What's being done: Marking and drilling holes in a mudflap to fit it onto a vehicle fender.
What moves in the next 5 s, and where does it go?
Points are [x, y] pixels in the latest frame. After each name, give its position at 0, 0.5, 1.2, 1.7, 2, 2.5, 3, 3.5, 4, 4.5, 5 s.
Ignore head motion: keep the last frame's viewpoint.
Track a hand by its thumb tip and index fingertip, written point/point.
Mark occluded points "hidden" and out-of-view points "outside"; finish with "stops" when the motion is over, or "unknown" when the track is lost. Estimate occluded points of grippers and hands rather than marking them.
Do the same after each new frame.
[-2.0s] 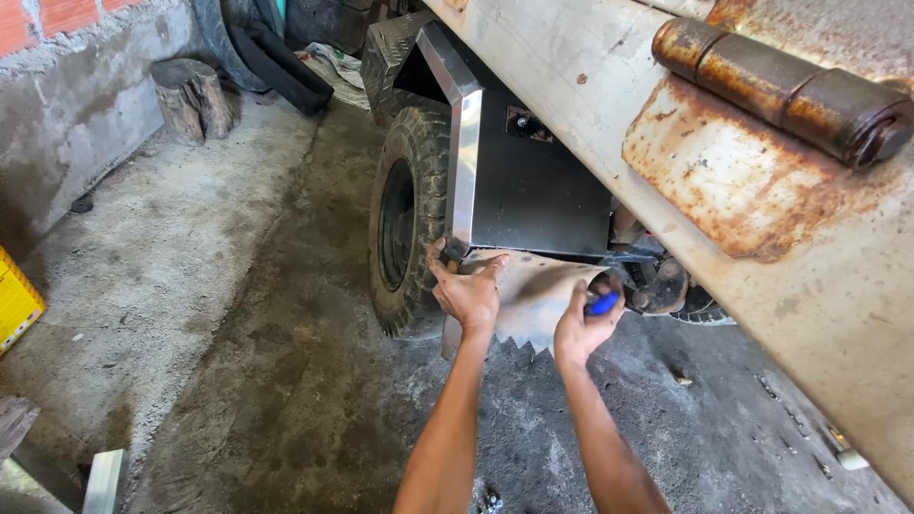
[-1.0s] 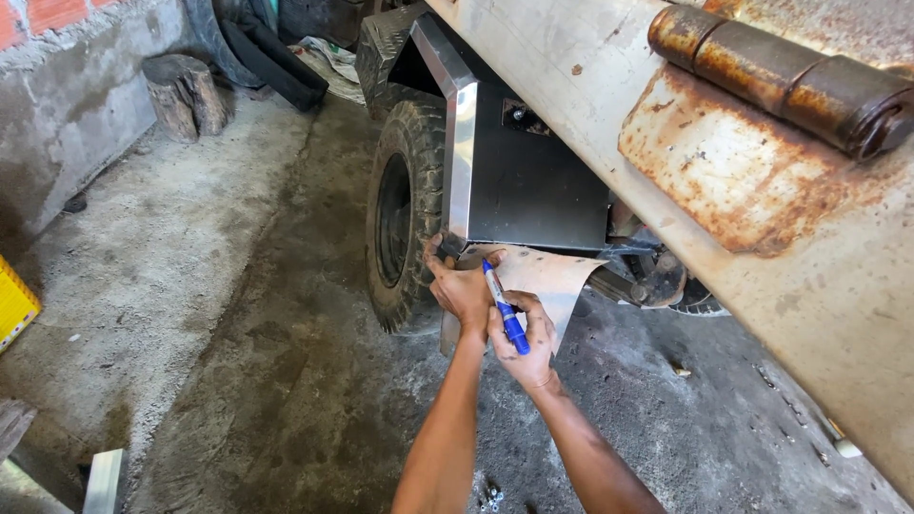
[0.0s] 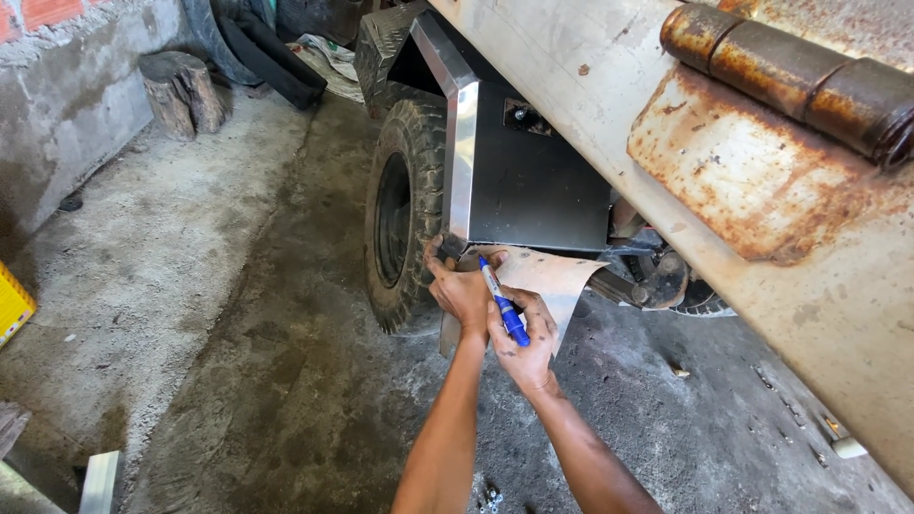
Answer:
left hand: [505, 255]/[440, 243] [506, 256]/[438, 243] [508, 255]/[439, 241] [507, 253]/[439, 237] [507, 253]/[438, 237] [508, 255]/[439, 239] [507, 252]/[439, 236] [508, 252]/[439, 235] [508, 252]/[442, 245] [506, 255]/[459, 253] [505, 255]/[468, 261]

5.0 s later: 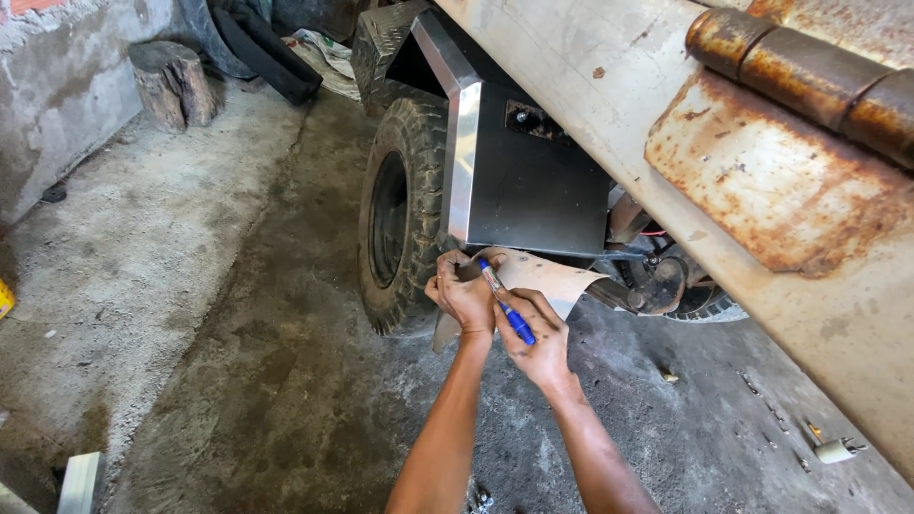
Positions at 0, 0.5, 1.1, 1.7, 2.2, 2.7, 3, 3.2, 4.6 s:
tan mudflap with zigzag edge: [528, 281] [531, 279] [530, 281] [523, 278] [527, 276] [524, 285] [523, 285] [526, 290] [521, 303]
blue marker pen: [507, 303] [517, 294] [512, 287] [507, 297] [510, 291] [492, 303] [506, 298] [511, 310] [580, 287]
left hand: [503, 259]/[467, 264] [491, 257]/[469, 263] [484, 254]/[471, 267] [491, 257]/[455, 257] [488, 257]/[455, 258] [480, 262]/[451, 262] [487, 262]/[452, 265] [491, 260]/[454, 265] [504, 262]/[457, 267]
right hand: [499, 308]/[497, 298] [509, 297]/[516, 285] [521, 294]/[519, 286] [493, 306]/[502, 297] [501, 295]/[507, 286] [481, 313]/[484, 301] [498, 290]/[505, 295] [499, 311]/[507, 310] [556, 262]/[596, 263]

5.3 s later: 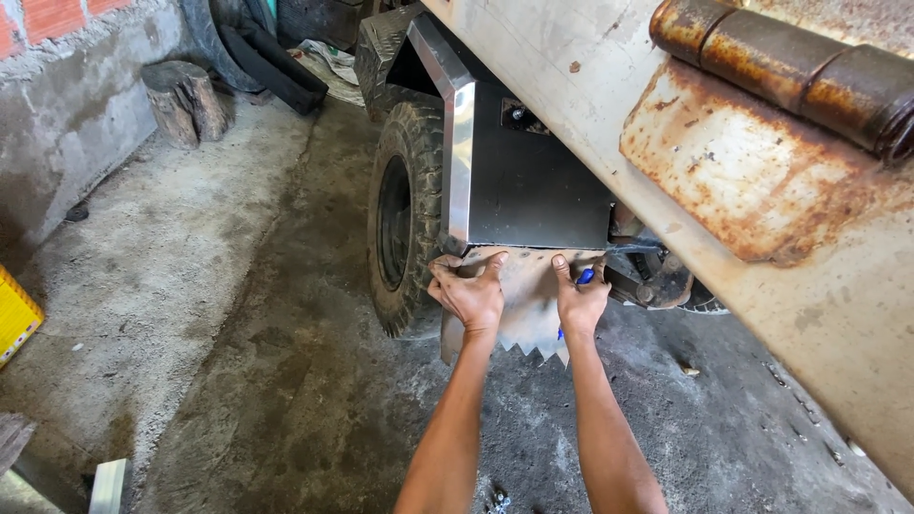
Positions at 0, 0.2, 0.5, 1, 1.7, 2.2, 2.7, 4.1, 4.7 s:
blue marker pen: [578, 294] [578, 294] [579, 292] [580, 292] [582, 293] [584, 294] [600, 307] [615, 297] [602, 291]
left hand: [504, 262]/[459, 268] [504, 263]/[459, 270] [504, 264]/[459, 270] [505, 260]/[454, 260] [542, 274]/[557, 253] [534, 271]/[567, 253] stops
right hand: [556, 258]/[599, 260] [554, 260]/[595, 262] [550, 256]/[590, 260] [548, 253]/[572, 265] [549, 253]/[577, 260] [561, 251]/[576, 276] [603, 270]/[584, 285] [602, 310]/[616, 293] [595, 308]/[607, 300]

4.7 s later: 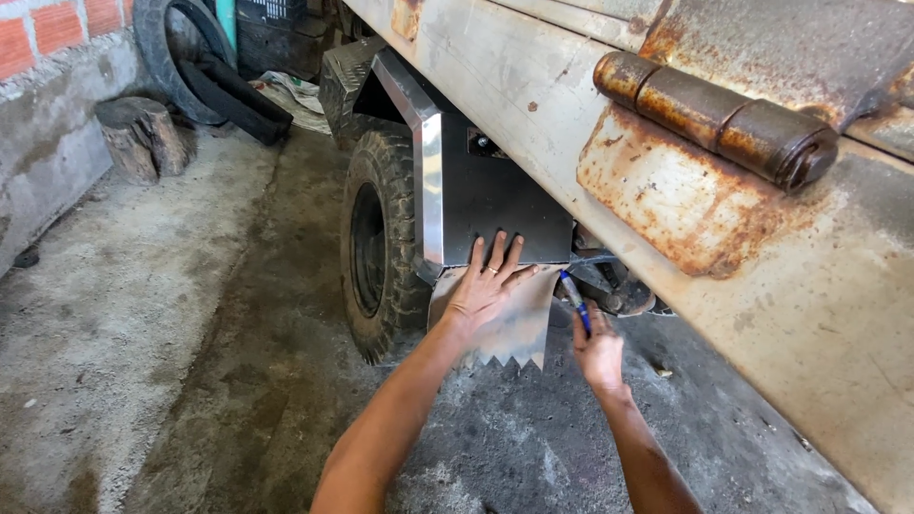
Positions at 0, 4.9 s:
tan mudflap with zigzag edge: [500, 317] outside
blue marker pen: [576, 300] outside
left hand: [508, 283]/[534, 264] outside
right hand: [570, 317]/[580, 308] outside

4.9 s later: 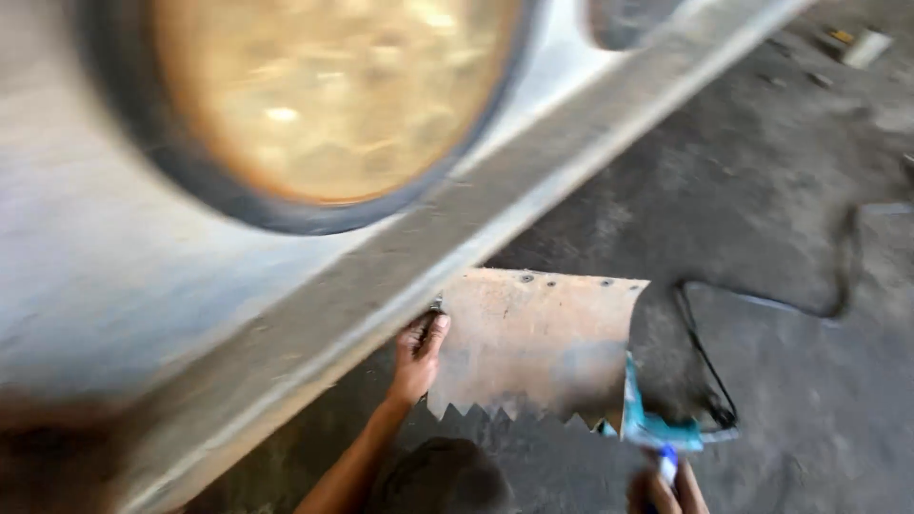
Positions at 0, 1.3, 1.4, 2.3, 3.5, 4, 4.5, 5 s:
tan mudflap with zigzag edge: [528, 348] [568, 415] [569, 416] [600, 409] [670, 408] [651, 414] [637, 418] [623, 425]
blue marker pen: [667, 468] [633, 394] [635, 397] [642, 395] [634, 457] [628, 456] [619, 486] [617, 485]
left hand: [444, 320]/[444, 336] [541, 371]/[540, 343] [543, 372]/[542, 345] [606, 354]/[626, 325] [608, 443]/[627, 439] [600, 458]/[620, 444] [589, 451]/[611, 434] [580, 447]/[601, 436]
right hand: [655, 469]/[640, 449] [631, 406]/[653, 349] [634, 407]/[647, 355] [634, 397]/[647, 389] [618, 459]/[630, 446] [608, 454]/[622, 449] [619, 463]/[618, 459] [607, 462]/[608, 462]

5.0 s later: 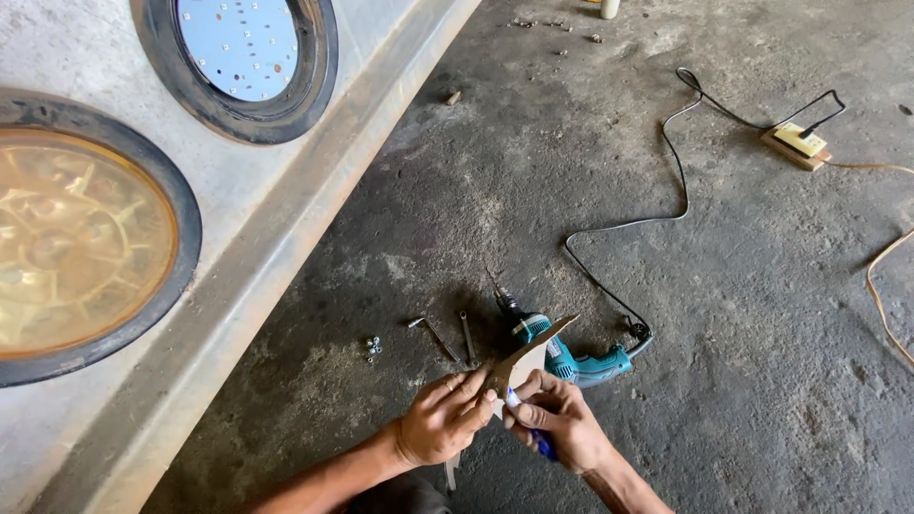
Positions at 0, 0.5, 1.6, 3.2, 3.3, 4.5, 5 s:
tan mudflap with zigzag edge: [513, 374] [518, 375] [551, 382] [544, 341] [547, 339] [556, 345] [509, 325]
blue marker pen: [530, 424] [528, 400] hidden hidden hidden hidden [685, 481]
left hand: [494, 409]/[493, 392] [483, 409]/[491, 394] [505, 414]/[515, 402] [469, 291]/[462, 277] [474, 288]/[466, 276] [499, 283]/[490, 261] [461, 284]/[458, 250]

